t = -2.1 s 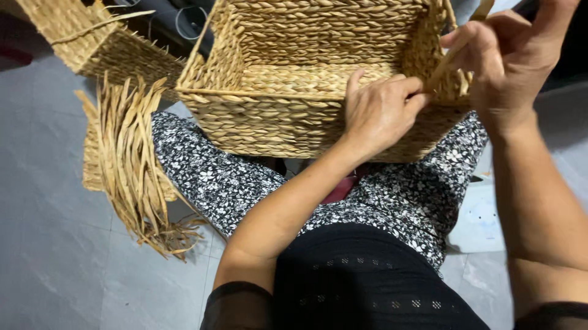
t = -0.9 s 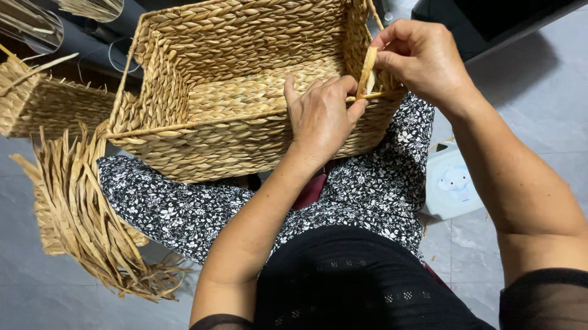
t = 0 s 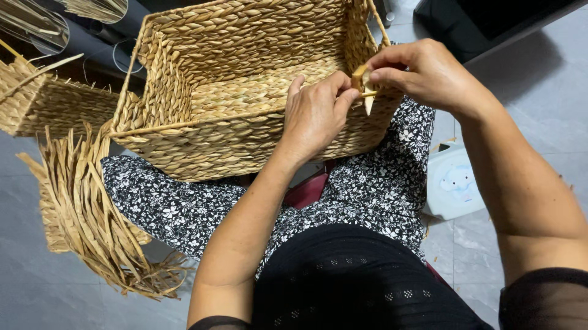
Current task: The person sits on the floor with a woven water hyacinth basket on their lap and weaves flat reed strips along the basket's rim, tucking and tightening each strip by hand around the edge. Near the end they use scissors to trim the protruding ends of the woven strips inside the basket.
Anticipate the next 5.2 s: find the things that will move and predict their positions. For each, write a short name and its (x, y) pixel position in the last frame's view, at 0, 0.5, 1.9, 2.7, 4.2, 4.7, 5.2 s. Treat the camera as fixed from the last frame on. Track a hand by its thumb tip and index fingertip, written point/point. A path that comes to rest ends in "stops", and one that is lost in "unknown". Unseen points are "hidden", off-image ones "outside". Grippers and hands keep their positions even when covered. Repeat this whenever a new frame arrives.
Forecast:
rectangular woven water hyacinth basket: (257, 88) (257, 87) (248, 84) stops
short flat reed strip: (362, 81) (371, 97) (351, 79) (359, 35) (365, 75) (390, 104) (390, 90)
left hand: (355, 91)/(349, 91) (357, 83)/(350, 92) (509, 245)/(534, 202) (356, 86)/(349, 83) (361, 80)/(351, 82) (364, 85)/(356, 80) (361, 95)/(366, 87)
right hand: (375, 78)/(372, 70) (383, 116)/(387, 111) (351, 58)/(348, 54) (368, 19)/(362, 7) (383, 96)/(384, 79) (423, 126)/(427, 124) (436, 79)/(441, 79)

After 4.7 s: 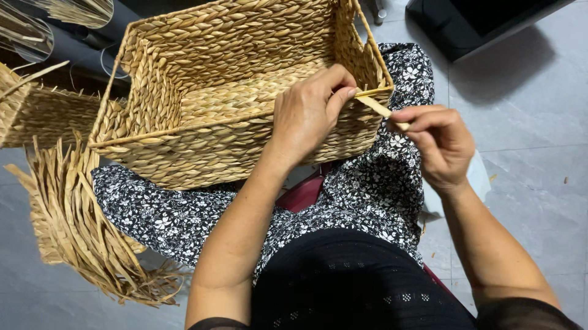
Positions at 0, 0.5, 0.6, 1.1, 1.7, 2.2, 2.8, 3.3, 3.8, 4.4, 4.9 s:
short flat reed strip: (379, 108) (377, 96) (373, 78) (362, 72) (361, 79) (363, 79) (360, 88) (362, 86) (372, 97) (374, 85) (371, 81)
left hand: (353, 91)/(345, 86) (350, 101)/(355, 93) (355, 100)/(352, 93) (359, 90)/(353, 85) (366, 101)/(353, 91) (361, 94)/(353, 91) (363, 105)/(350, 89) (356, 91)/(349, 91) (360, 85)/(349, 89) (360, 104)/(365, 92) (368, 98)/(359, 92)
right hand: (411, 129)/(414, 127) (421, 85)/(424, 85) (414, 46)/(421, 41) (372, 56)/(365, 44) (367, 65)/(364, 59) (370, 70)/(368, 66) (366, 78)/(364, 76) (376, 79)/(371, 68) (383, 106)/(387, 103) (396, 65)/(400, 64) (376, 67)/(372, 55)

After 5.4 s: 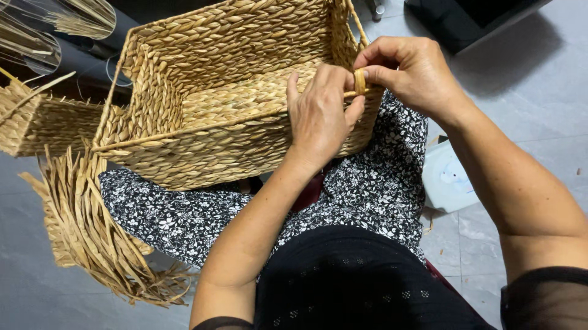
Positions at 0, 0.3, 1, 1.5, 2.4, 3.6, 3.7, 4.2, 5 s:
rectangular woven water hyacinth basket: (239, 96) (240, 96) (242, 95) (242, 93) (261, 84) (134, 28) (129, 15) outside outside
short flat reed strip: (360, 81) (364, 86) (370, 91) (375, 76) (371, 120) hidden hidden hidden hidden
left hand: (362, 99)/(349, 86) (361, 94)/(352, 87) (363, 79)/(352, 85) (364, 95)/(362, 86) (364, 109)/(359, 108) (121, 61)/(112, 57) (117, 55)/(108, 51) (111, 25)/(101, 19) (134, 32)/(123, 26)
right hand: (362, 72)/(361, 66) (366, 81)/(364, 75) (375, 102)/(381, 97) (384, 56)/(389, 53) (355, 135)/(376, 99) (482, 39)/(475, 35) (484, 25)/(477, 22) (348, 53)/(351, 39) (348, 43)/(349, 43)

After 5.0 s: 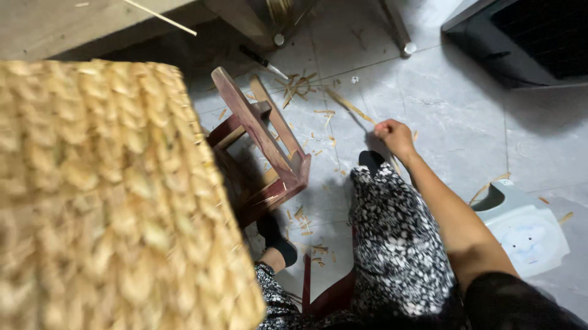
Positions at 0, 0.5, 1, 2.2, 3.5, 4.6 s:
rectangular woven water hyacinth basket: (115, 202) (239, 314) outside outside outside outside
long flat reed strip: (367, 119) (451, 147) (420, 195) (490, 270) (498, 281) (488, 304)
left hand: (152, 289)/(140, 291) outside outside outside outside outside
right hand: (368, 124)/(368, 119) (482, 189)/(467, 173) (476, 294)/(449, 273) (560, 314)/(525, 292) outside outside

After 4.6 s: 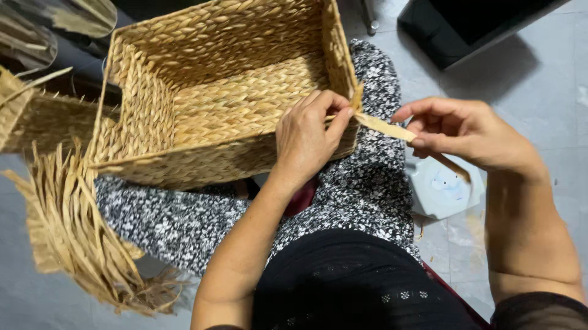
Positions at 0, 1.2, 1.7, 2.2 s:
rectangular woven water hyacinth basket: (230, 99) (210, 87) (205, 76) (221, 87)
short flat reed strip: (357, 97) (348, 96) (343, 98) (351, 107)
long flat reed strip: (409, 138) (375, 118) (367, 115) (377, 127)
left hand: (349, 111)/(340, 111) (341, 107)/(334, 111) (336, 110)/(330, 112) (344, 119)/(337, 122)
right hand: (417, 143)/(396, 122) outside unknown

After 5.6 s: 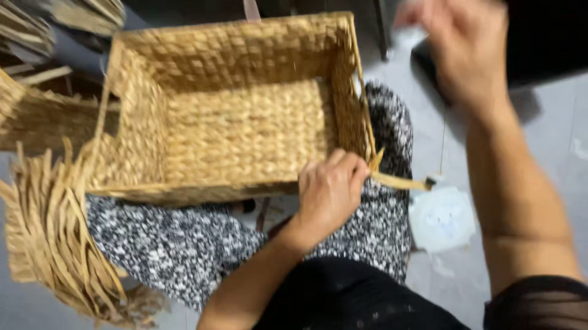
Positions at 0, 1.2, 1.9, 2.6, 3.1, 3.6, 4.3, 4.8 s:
rectangular woven water hyacinth basket: (234, 115) (245, 133) (262, 147) (260, 150) (259, 151) (256, 152) stops
long flat reed strip: (404, 183) (375, 109) (410, 127) (398, 146) (397, 151) (397, 156) (398, 156) (399, 160)
left hand: (365, 167)/(358, 172) (374, 170)/(370, 167) (396, 172)/(384, 165) (396, 179)/(383, 170) (397, 183)/(380, 173) (394, 186)/(380, 179) (392, 183)/(380, 176) (393, 180)/(381, 172)
right hand: (432, 11)/(428, 21) (375, 105)/(384, 75) (412, 124)/(402, 117) (392, 163)/(385, 157) (390, 167)/(379, 150) (394, 167)/(376, 156) (393, 170)/(380, 165) (400, 177)/(390, 170)

